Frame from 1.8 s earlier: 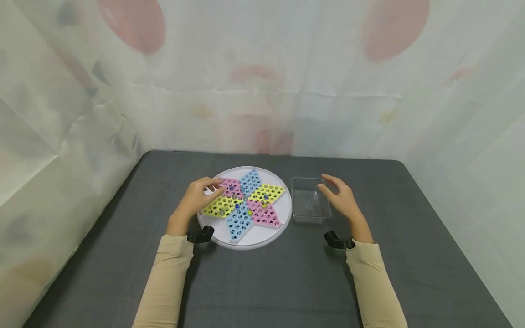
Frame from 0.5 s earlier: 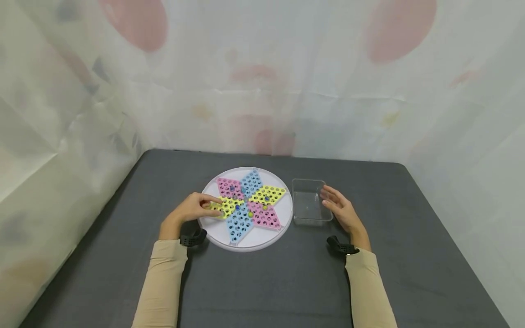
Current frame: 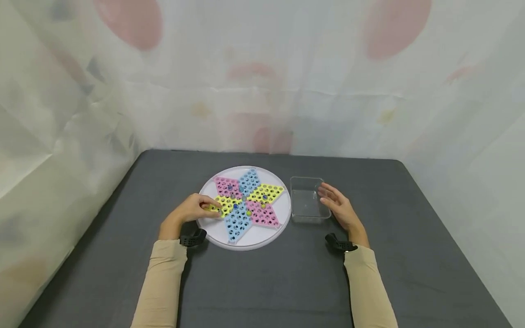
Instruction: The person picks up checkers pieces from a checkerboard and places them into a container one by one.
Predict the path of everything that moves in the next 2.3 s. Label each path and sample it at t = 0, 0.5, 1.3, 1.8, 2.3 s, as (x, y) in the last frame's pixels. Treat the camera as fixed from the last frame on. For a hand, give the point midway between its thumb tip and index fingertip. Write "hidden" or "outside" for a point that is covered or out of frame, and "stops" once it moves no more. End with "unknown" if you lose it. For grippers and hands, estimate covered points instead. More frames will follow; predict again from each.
clear glass marble: (221, 210) (221, 213) (222, 207) (235, 206) (245, 203)
left hand: (214, 213) (213, 215) (214, 210) (229, 209) (238, 205)

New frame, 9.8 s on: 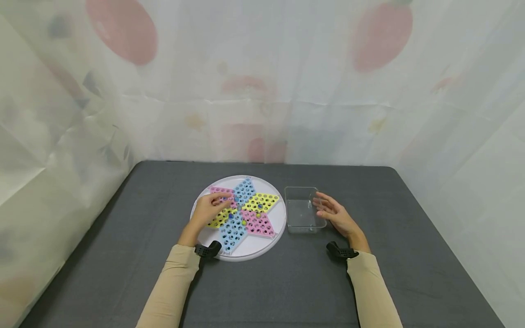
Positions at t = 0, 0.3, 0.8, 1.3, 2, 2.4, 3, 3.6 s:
green glass marble: hidden (228, 206) (228, 206) (228, 206) (228, 206) (229, 205) (233, 201) (248, 201)
left hand: (224, 200) (222, 202) (222, 206) (221, 207) (221, 208) (220, 206) (226, 203) (241, 203)

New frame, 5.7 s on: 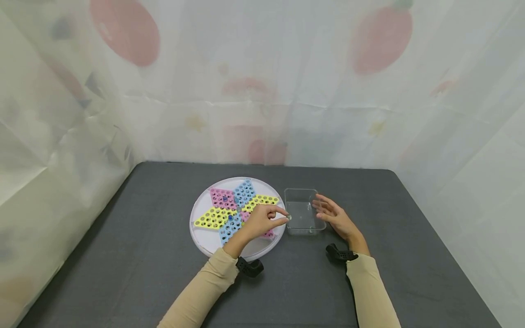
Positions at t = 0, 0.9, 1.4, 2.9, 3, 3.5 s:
green glass marble: (290, 217) (292, 221) hidden (312, 220) stops
left hand: (283, 220) (286, 223) (285, 223) (261, 211) (258, 210) (245, 204)

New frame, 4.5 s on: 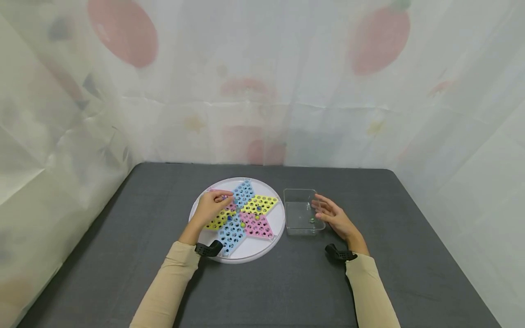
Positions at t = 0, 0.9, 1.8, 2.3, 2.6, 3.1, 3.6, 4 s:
left hand: (227, 197) (219, 196) (217, 200) (216, 200) (216, 200) (217, 199) (220, 197) (226, 196)

